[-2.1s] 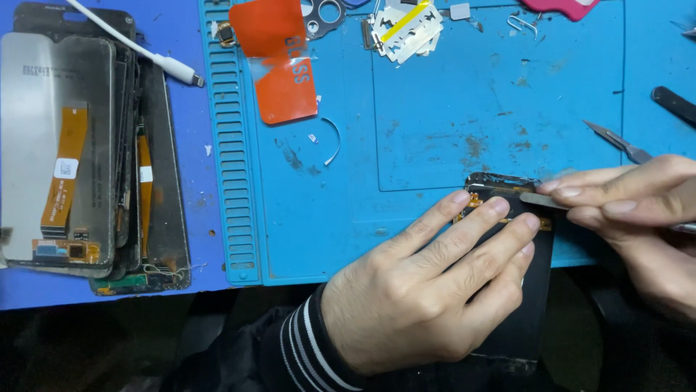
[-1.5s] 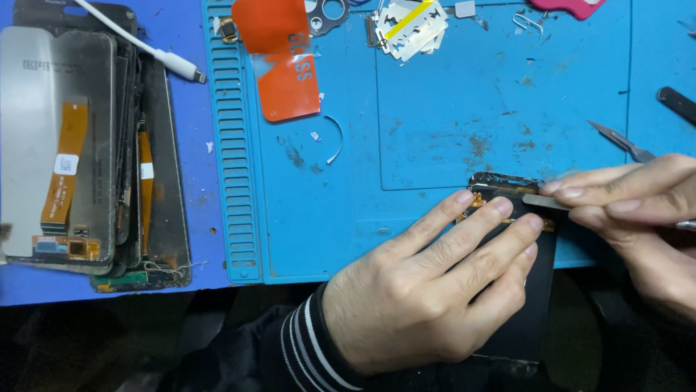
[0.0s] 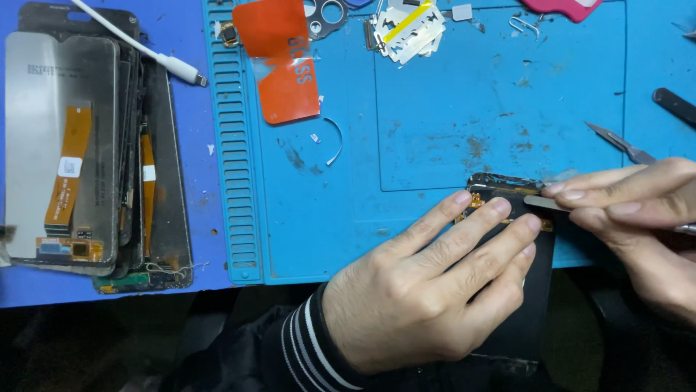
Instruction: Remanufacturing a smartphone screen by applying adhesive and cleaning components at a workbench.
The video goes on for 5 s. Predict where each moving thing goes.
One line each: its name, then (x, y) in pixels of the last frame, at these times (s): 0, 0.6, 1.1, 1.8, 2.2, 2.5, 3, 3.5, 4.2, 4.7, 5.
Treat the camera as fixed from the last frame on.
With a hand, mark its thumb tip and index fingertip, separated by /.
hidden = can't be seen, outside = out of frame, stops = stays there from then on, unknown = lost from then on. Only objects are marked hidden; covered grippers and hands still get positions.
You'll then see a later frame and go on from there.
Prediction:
metal scraper knife with flat blade: (622, 217) (609, 219) (610, 217) (617, 220) (610, 216) stops
right hand: (581, 197)/(574, 207) (563, 217)/(573, 217) (562, 207)/(564, 215) (573, 203)/(565, 207) (571, 216)/(580, 216) (579, 226)/(595, 213) (569, 229)/(591, 214) (569, 222)/(589, 216) (572, 221)/(590, 216) (567, 224)/(587, 214) (567, 229)/(594, 214)

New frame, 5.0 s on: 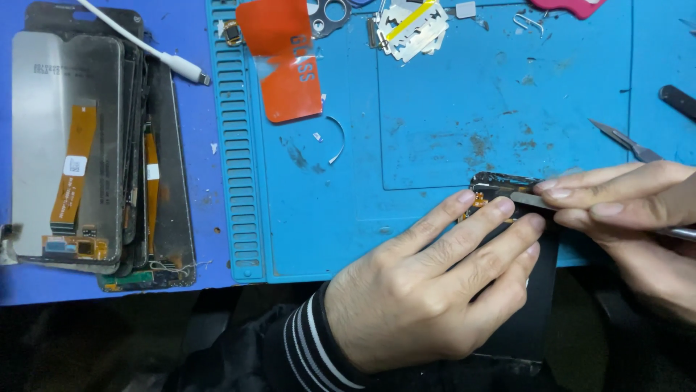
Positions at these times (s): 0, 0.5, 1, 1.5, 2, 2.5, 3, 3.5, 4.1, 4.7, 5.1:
metal scraper knife with flat blade: (612, 218) (613, 216) (613, 216) (623, 219) (624, 220) (624, 218) (625, 218) (626, 219) (614, 217) (608, 217) (614, 218)
right hand: (571, 227)/(598, 212) (569, 219)/(597, 212) (569, 224)/(595, 213) (584, 220)/(602, 213) (585, 210)/(600, 217) (586, 207)/(605, 217) (582, 200)/(574, 207) (587, 203)/(575, 208) (574, 219)/(592, 212) (567, 228)/(588, 211) (576, 219)/(597, 215)

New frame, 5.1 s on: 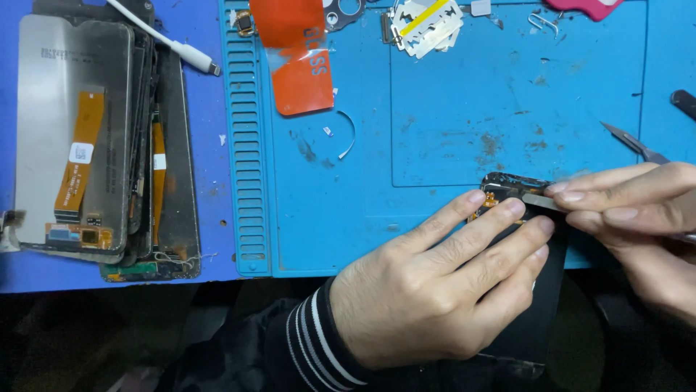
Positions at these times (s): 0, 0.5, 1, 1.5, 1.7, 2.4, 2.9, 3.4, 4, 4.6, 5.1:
left hand: (531, 275)/(537, 264) (537, 276)/(544, 247) (539, 272)/(539, 249) (536, 274)/(541, 249) (536, 273)/(538, 249) (536, 272)/(540, 248) (537, 272)/(537, 247) (535, 272)/(538, 246) stops
right hand: (583, 222)/(605, 217) (583, 223)/(590, 220) (576, 209)/(570, 213) (579, 225)/(603, 217) (576, 228)/(599, 219) (569, 231)/(589, 217) (568, 229)/(597, 215) (574, 229)/(596, 214) (578, 221)/(588, 219) (567, 225)/(579, 233) (574, 233)/(594, 223)

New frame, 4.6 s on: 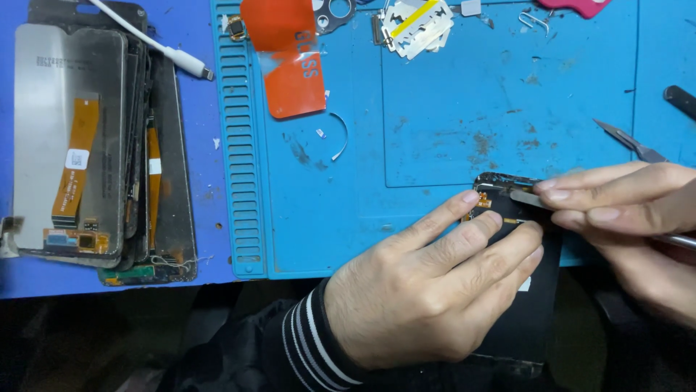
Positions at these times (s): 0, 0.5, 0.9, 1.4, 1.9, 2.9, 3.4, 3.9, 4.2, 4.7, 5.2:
black smartphone screen with orange flex connectors: (512, 273) (512, 274) (508, 274) (516, 281) (473, 242) (477, 195) stops
metal scraper knife with flat blade: (613, 222) (614, 223) (608, 221) (643, 200) (649, 200) (657, 236) (646, 249) (642, 242) (639, 243) (638, 248) (635, 252)
left hand: (533, 269)/(536, 245) (530, 272)/(535, 247) (525, 268)/(532, 246) (541, 291)/(556, 272) (405, 270)/(419, 247) (546, 263)/(528, 176) (549, 240)/(556, 207) (551, 237)/(566, 203) (542, 237)/(565, 207) (541, 237)/(568, 206) (540, 236)/(570, 204)
right hand: (564, 221)/(576, 229) (570, 229)/(590, 219) (557, 221)/(571, 223) (611, 182)/(604, 189) (619, 186)/(649, 184) (627, 220)/(664, 209) (594, 196)/(595, 222) (594, 193)/(583, 209) (586, 192)/(577, 202) (585, 200)/(577, 205) (582, 207)/(570, 213)

